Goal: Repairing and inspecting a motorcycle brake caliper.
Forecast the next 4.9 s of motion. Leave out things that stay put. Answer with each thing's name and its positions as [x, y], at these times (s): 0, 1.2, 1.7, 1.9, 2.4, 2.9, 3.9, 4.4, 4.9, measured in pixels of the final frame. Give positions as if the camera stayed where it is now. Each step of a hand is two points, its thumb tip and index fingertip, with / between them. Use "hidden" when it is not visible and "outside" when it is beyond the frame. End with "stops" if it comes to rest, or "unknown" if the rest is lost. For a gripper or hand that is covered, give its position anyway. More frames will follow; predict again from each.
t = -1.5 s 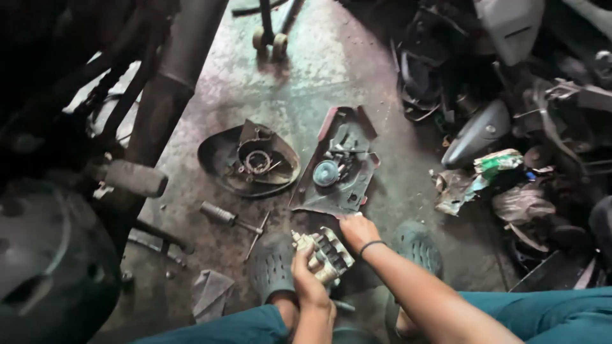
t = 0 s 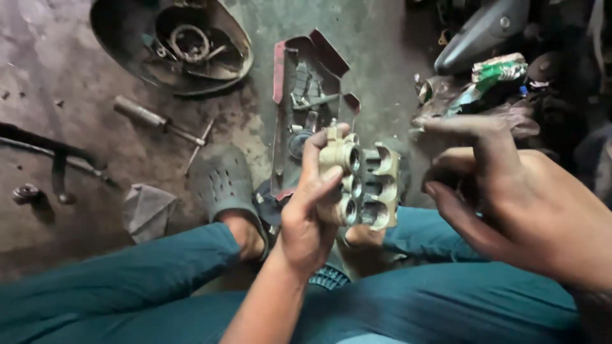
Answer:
gold metal brake caliper: [358, 182] [351, 194] [351, 194] [350, 195] [345, 176] [337, 177] [326, 169] [328, 161] [341, 113]
thin metal pick tool: hidden [382, 169] [378, 171] [377, 172] [368, 174] [367, 174] [347, 160] [374, 135] [513, 111]
left hand: [330, 173]/[341, 129] [322, 160]/[351, 141] [326, 161]/[352, 142] [327, 162]/[353, 143] [346, 165]/[335, 139] [328, 167]/[326, 138] [332, 176]/[320, 149] [324, 188]/[340, 160] [346, 140]/[362, 128]
right hand: [435, 194]/[438, 117] [439, 198]/[386, 169] [431, 196]/[381, 167] [434, 199]/[384, 175] [395, 196]/[365, 172] [378, 177]/[356, 169] [352, 166]/[342, 161] [375, 138]/[370, 124] [522, 132]/[511, 107]

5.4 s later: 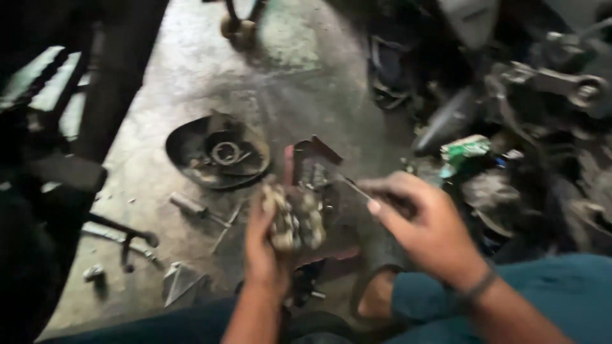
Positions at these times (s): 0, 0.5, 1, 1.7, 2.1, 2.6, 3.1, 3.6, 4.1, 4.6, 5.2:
gold metal brake caliper: [294, 218] [279, 248] [276, 250] [282, 248] [284, 245] [278, 236] [275, 241] [277, 229] [284, 228] stops
thin metal pick tool: [361, 192] [310, 229] [301, 229] [293, 229] [288, 229] [286, 253] [276, 262] [294, 259] [297, 247] [283, 243] [287, 250]
left hand: [272, 204]/[276, 180] [250, 244]/[279, 197] [245, 233]/[277, 203] [255, 225]/[281, 205] [253, 228]/[278, 203] [252, 234]/[269, 205] [244, 221]/[274, 211] [250, 214]/[269, 198] [262, 215]/[275, 200] [261, 213]/[284, 205] [278, 211]/[292, 205]
right hand: [374, 208]/[363, 188] [353, 251]/[313, 224] [345, 250]/[303, 230] [325, 242]/[294, 224] [301, 240]/[282, 223] [325, 277]/[281, 250] [311, 288]/[270, 258] [310, 283]/[295, 266] [309, 250]/[291, 242] [298, 269]/[276, 237] [298, 255]/[280, 246]

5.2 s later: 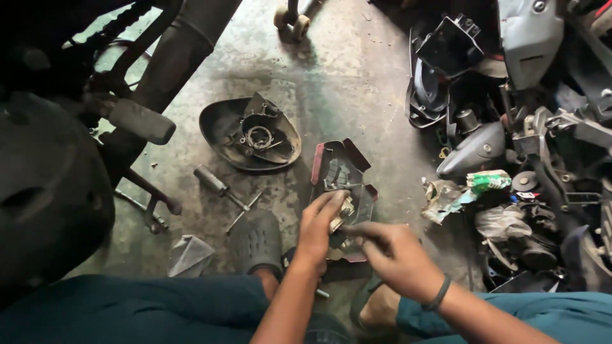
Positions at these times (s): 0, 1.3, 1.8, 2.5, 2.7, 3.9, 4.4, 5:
gold metal brake caliper: [341, 216] [330, 226] [329, 210] [336, 207] [336, 211] [335, 219] [340, 218] [339, 213]
thin metal pick tool: [352, 235] [336, 230] [336, 233] [360, 225] [354, 222] [348, 225] [360, 221] [354, 213]
left hand: [339, 196]/[348, 195] [312, 199]/[327, 200] [292, 208]/[311, 191] [328, 222]/[328, 175] [332, 205]/[329, 186] [326, 196]/[326, 200] [335, 202]/[334, 195] [346, 198]/[332, 187]
right hand: [362, 242]/[345, 229] [350, 245]/[336, 226] [349, 240]/[331, 228] [378, 230]/[353, 222] [366, 239]/[347, 216] [358, 241]/[345, 220] [374, 228]/[354, 219] [366, 234]/[354, 211]

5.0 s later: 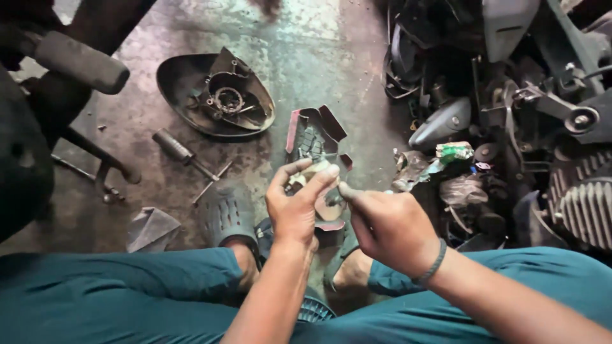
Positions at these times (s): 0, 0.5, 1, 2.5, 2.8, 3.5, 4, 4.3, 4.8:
gold metal brake caliper: [323, 189] [321, 187] [318, 187] [326, 197] [331, 198] [319, 184] [320, 180] [321, 180] [330, 160]
thin metal pick tool: [341, 189] [335, 183] [330, 189] [342, 189] [350, 193] [334, 183] [336, 175] [337, 187] [342, 185]
left hand: [333, 174]/[316, 162] [309, 169]/[316, 162] [299, 167]/[312, 163] [323, 176]/[320, 173] [322, 180]/[328, 173] [299, 163]/[316, 162] [294, 162]/[318, 156] [293, 162]/[316, 157] [284, 169]/[317, 146]
right hand: [353, 212]/[341, 187] [354, 211]/[335, 182] [346, 220]/[330, 191] [350, 204]/[348, 196] [364, 192]/[350, 196] [350, 217]/[334, 185] [351, 211]/[336, 176] [346, 201]/[329, 183] [363, 200]/[338, 182]

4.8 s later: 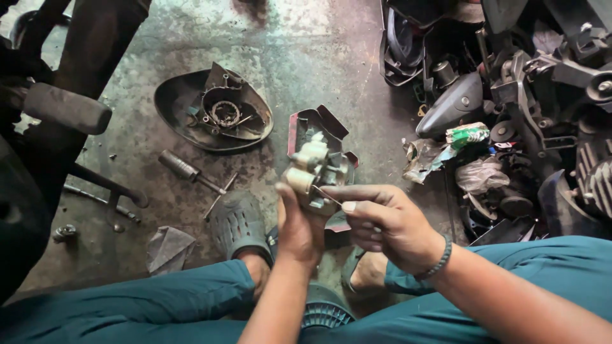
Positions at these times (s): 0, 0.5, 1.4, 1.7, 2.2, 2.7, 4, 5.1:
gold metal brake caliper: [317, 173] [318, 187] [311, 186] [303, 187] [314, 213] [325, 221] [346, 208] hidden
thin metal pick tool: [330, 197] [316, 203] [316, 220] [303, 212] [334, 219] [339, 216] [379, 205] hidden
left hand: [271, 189]/[304, 161] [289, 173]/[314, 168] [285, 190]/[314, 169] [287, 183]/[307, 171] [302, 193]/[307, 173] [311, 190]/[318, 194] [319, 230]/[331, 177] [297, 170]/[314, 146]
right hand: [352, 209]/[326, 194] [346, 230]/[318, 206] [326, 246]/[305, 222] [341, 237]/[325, 210] [356, 226]/[329, 220] [348, 235]/[330, 217] [380, 207]/[361, 205] [373, 190]/[352, 162]

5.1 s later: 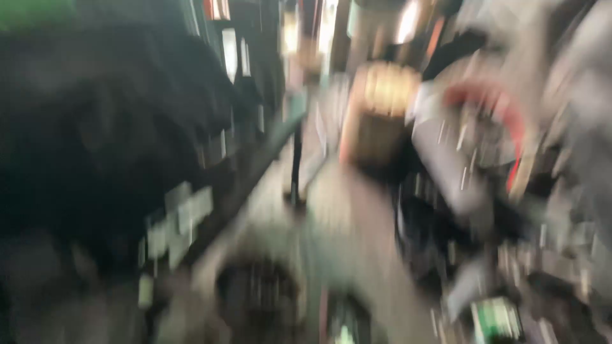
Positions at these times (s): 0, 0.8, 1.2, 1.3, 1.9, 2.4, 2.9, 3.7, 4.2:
gold metal brake caliper: hidden outside outside outside outside outside outside [330, 339] [331, 340]
left hand: [325, 321]/[337, 301] [326, 333]/[336, 333] [337, 337]/[351, 339] [342, 336]/[356, 339] outside/[345, 343] [345, 340]/outside [314, 329]/[333, 322] [307, 334]/[323, 306] [306, 332]/[326, 305]
right hand: [385, 336]/[366, 310] outside outside outside outside outside outside outside outside

